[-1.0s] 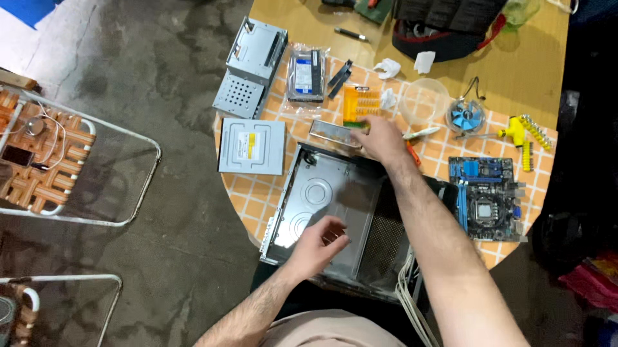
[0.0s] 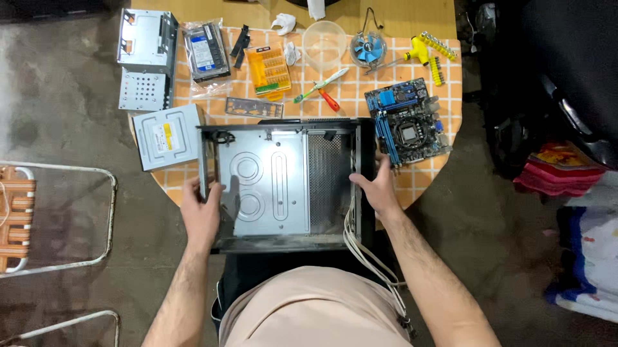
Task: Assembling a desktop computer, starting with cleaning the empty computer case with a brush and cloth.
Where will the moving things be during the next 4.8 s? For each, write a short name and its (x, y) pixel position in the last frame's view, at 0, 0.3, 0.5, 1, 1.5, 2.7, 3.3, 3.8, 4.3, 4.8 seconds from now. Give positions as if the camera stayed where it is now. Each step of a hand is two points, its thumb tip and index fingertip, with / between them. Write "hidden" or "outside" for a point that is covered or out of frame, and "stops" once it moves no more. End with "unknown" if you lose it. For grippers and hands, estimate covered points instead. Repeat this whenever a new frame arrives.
black computer case: (288, 185) (273, 177) (263, 179) (264, 214) (268, 221) (280, 191) (295, 197) (285, 187) stops
bundle of white case cables: (369, 260) (369, 260) (369, 260) (369, 260) (369, 260) (369, 260) (369, 260) (369, 260) (372, 239) (367, 249)
left hand: (221, 185)/(206, 181) (174, 203)/(171, 196) (165, 228)/(152, 207) (254, 307)/(227, 296) (366, 247)/(342, 180) (132, 231)/(152, 183) (204, 159)/(201, 153) (223, 189)/(213, 175) (304, 251)/(290, 245) (303, 248)/(298, 241)
right hand: (344, 170)/(374, 154) (366, 183)/(383, 141) (355, 206)/(383, 163) (357, 239)/(376, 184) (391, 253)/(384, 173) (394, 208)/(407, 162) (369, 137)/(377, 135) (334, 199)/(357, 172) (370, 245)/(374, 245) (362, 259)/(362, 244)

